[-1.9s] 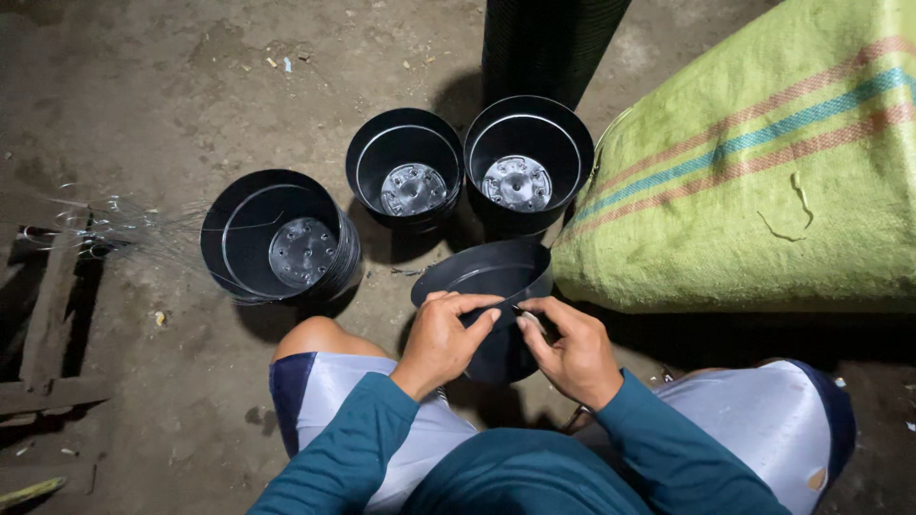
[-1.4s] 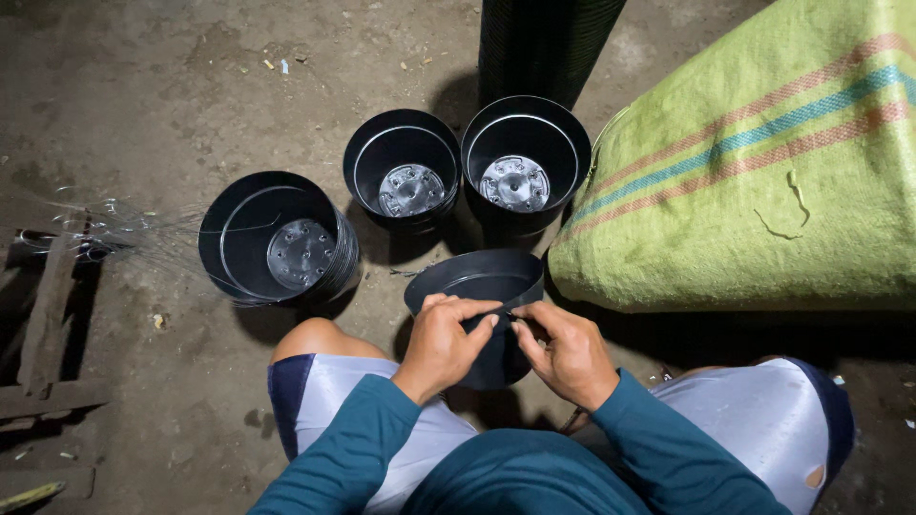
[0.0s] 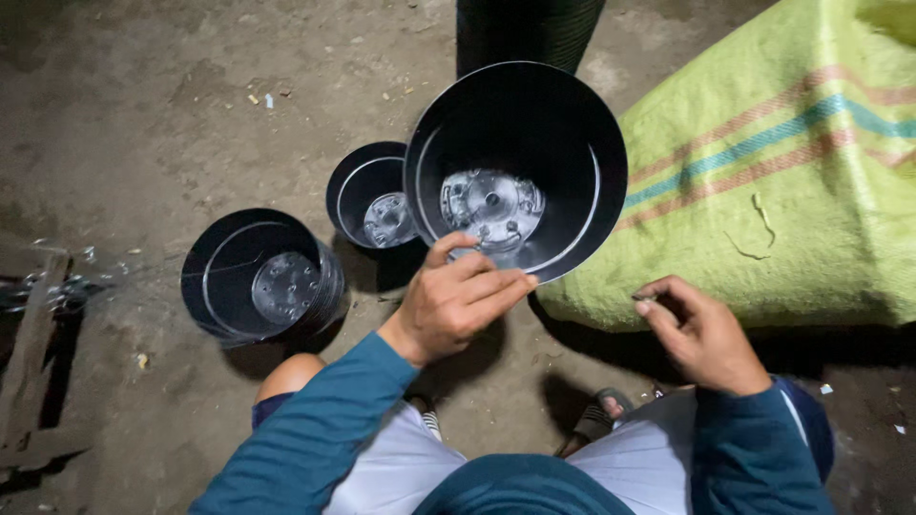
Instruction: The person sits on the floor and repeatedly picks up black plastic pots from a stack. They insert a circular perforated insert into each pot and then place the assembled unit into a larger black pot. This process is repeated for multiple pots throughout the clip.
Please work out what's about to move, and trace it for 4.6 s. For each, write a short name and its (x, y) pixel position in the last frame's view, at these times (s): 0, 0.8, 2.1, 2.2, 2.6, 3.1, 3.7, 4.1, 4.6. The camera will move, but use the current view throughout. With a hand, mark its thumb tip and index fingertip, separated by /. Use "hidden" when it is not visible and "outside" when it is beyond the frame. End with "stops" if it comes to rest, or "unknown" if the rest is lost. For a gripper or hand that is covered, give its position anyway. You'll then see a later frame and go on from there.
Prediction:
black plastic pot: (514, 175) (500, 190) stops
black plastic pot: (376, 196) (379, 195) (455, 318) (461, 331) (454, 350) (442, 332) (441, 320) (460, 295) (533, 307)
small metal hand tool: (640, 298) (604, 303) (496, 310) (492, 311) (491, 324) (495, 334) (538, 331) (561, 329) (646, 266)
left hand: (502, 293)/(528, 278) (416, 235)/(408, 235) (449, 305)/(450, 289) (456, 317)/(461, 301) (460, 328)/(463, 316) (479, 348)/(481, 332) (465, 345)/(466, 331) (520, 384)/(527, 353) (468, 407)/(494, 386)
right hand: (647, 310)/(646, 301) (601, 312)/(604, 305) (500, 322)/(502, 304) (493, 325)/(493, 306) (491, 335)/(492, 316) (489, 343)/(497, 331) (602, 320)/(593, 311) (535, 334)/(544, 320) (628, 286)/(617, 267)

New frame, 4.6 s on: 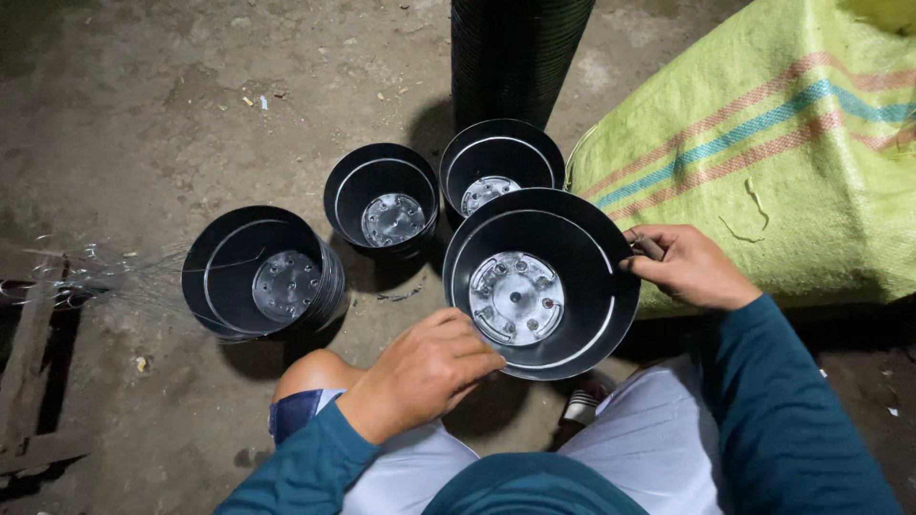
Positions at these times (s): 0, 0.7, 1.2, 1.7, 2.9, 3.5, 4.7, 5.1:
black plastic pot: (540, 283) (486, 315) (481, 315) (457, 297) (487, 297) (541, 310) (456, 312) (454, 312)
small metal hand tool: (646, 248) (514, 306) (512, 311) (510, 312) (587, 265) (598, 222) (493, 313) (491, 316)
left hand: (477, 383)/(502, 361) (489, 309)/(488, 294) (492, 314)/(490, 300) (494, 324)/(496, 306) (548, 378)/(554, 341) (500, 400)/(516, 384) (472, 314)/(472, 305) (474, 322)/(477, 307)
right hand: (628, 267)/(617, 250) (517, 319)/(512, 297) (513, 324)/(514, 304) (507, 322)/(518, 312) (564, 277)/(579, 282) (579, 242)/(592, 243) (492, 322)/(493, 306) (493, 327)/(497, 313)

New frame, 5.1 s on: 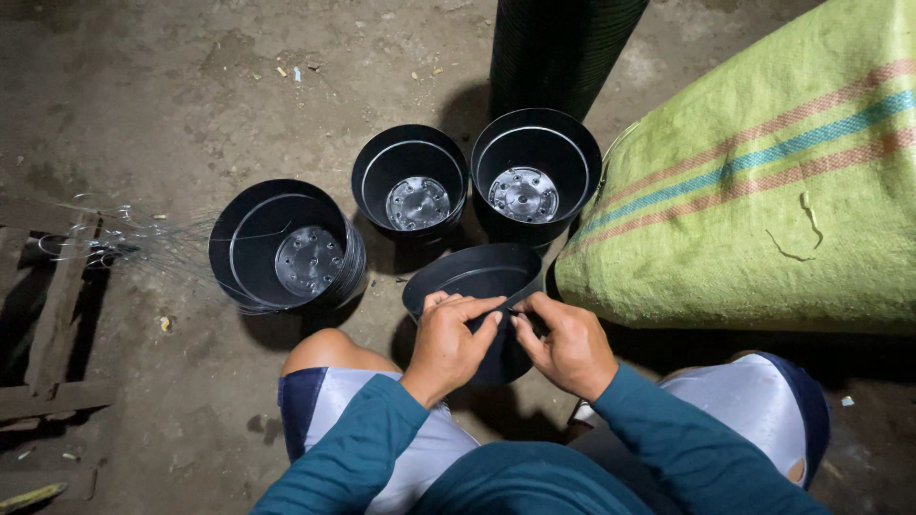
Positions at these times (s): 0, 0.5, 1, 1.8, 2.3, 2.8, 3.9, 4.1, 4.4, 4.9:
black plastic pot: (477, 306) (473, 288) (526, 169) (540, 154) stops
black plastic pot: (409, 180) (409, 180) (409, 180) (409, 181) (410, 179) (402, 179) (489, 305) (483, 306) (475, 292) (502, 303)
small metal hand tool: (515, 313) (517, 318) (717, 288) (660, 257) (646, 270) (625, 264) (528, 303) (524, 304) (526, 312) (557, 331)
left hand: (498, 318)/(502, 303) (503, 325)/(507, 310) (540, 265)/(555, 246) (442, 225)/(436, 230) (438, 221)/(432, 225) (399, 167)/(392, 159) (506, 303)/(504, 290) (506, 307)/(508, 293) (518, 315)/(518, 299) (531, 349)/(536, 330)
right hand: (516, 324)/(522, 310) (514, 331)/(526, 316) (717, 299)/(710, 284) (655, 265)/(654, 264) (632, 274)/(634, 275) (622, 272)/(622, 262) (526, 311)/(529, 294) (524, 314)/(531, 301) (518, 315)/(530, 307) (565, 348)/(563, 331)

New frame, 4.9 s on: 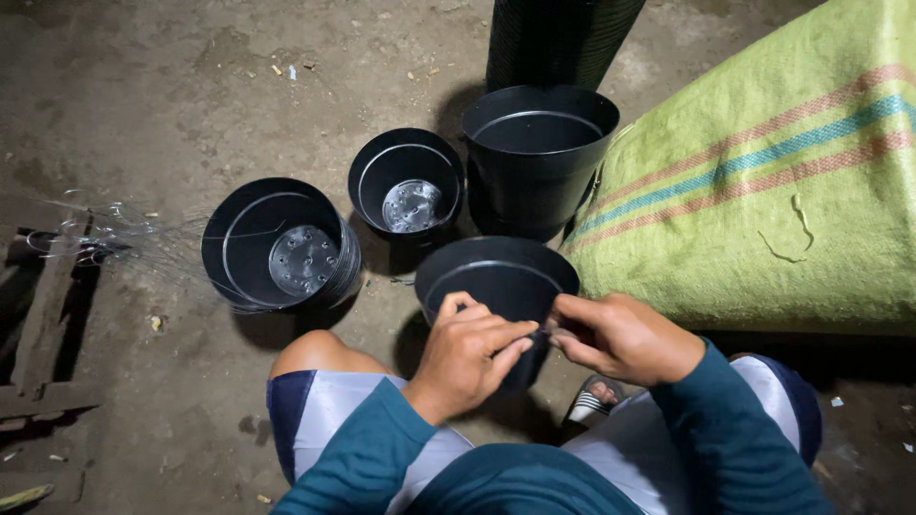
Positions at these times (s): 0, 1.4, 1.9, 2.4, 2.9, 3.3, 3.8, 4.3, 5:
black plastic pot: (497, 302) (538, 307) (477, 339) (474, 339) (459, 319) (456, 305) (469, 294) (499, 353) (568, 340)
small metal hand tool: (551, 330) (633, 252) (522, 332) (515, 334) (514, 341) (514, 340) (553, 308) (583, 285) (606, 246)
left hand: (525, 348)/(531, 330) (499, 400)/(510, 384) (485, 333)/(489, 321) (489, 336)/(491, 322) (496, 349)/(499, 336) (497, 350)/(498, 337) (504, 358)/(508, 339) (555, 417)/(565, 381) (531, 441)/(548, 415)
right hand: (559, 348)/(557, 330) (611, 257)/(607, 258) (516, 336)/(519, 319) (513, 344)/(516, 325) (510, 352)/(518, 339) (511, 353)/(518, 337) (601, 289)/(599, 290) (568, 303)/(568, 287) (586, 263)/(596, 256)

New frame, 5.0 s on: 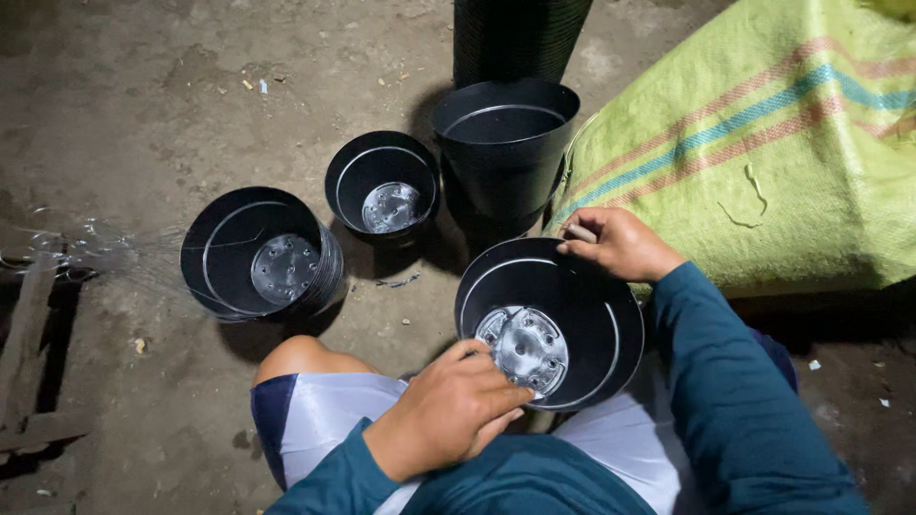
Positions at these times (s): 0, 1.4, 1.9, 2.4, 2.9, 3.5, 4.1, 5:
black plastic pot: (548, 325) (464, 324) (451, 324) (410, 220) (488, 77) (506, 157) stops
small metal hand tool: (581, 233) (499, 327) (497, 329) (621, 261) (590, 279) (573, 287) (555, 293) (542, 300)
left hand: (516, 422)/(530, 396) (478, 327)/(479, 316) (485, 339)/(484, 324) (433, 261)/(433, 242) (515, 120)/(519, 107) (514, 181)/(514, 147) (411, 227)/(406, 227) (420, 225)/(416, 226)
right hand: (563, 251)/(572, 244) (497, 335)/(500, 321) (493, 341)/(503, 328) (614, 270)/(611, 265) (578, 282)/(582, 278) (567, 293)/(572, 286) (553, 299)/(556, 290) (541, 309)/(543, 299)

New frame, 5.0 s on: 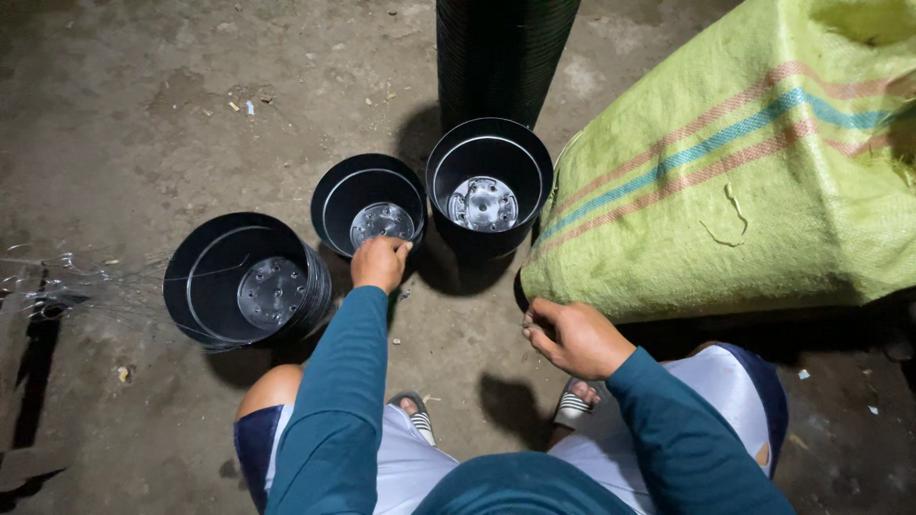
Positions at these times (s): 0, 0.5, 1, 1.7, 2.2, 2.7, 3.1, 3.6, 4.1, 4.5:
black plastic pot: (368, 207) (366, 204) (382, 230) (446, 354) (439, 353) (435, 335) (388, 306) (487, 320) (429, 366) (411, 359)
small metal hand tool: (531, 325) (528, 328) (520, 304) (494, 320) (492, 323) (502, 335) (551, 300) (604, 263) (539, 300) (477, 335)
left hand: (408, 246)/(405, 246) (396, 237)/(388, 242) (377, 205)/(365, 192) (472, 324)/(469, 305) (473, 330)/(476, 314) (481, 346)/(482, 333) (471, 346)/(477, 326) (452, 396)/(459, 380) (458, 338)/(458, 327) (458, 339)/(458, 327)
right hand: (530, 334)/(531, 323) (527, 336)/(529, 325) (521, 316)/(519, 300) (493, 329)/(494, 311) (493, 333)/(496, 318) (511, 347)/(509, 331) (536, 301)/(533, 305) (588, 275)/(586, 264) (519, 318)/(515, 301) (479, 345)/(479, 330)

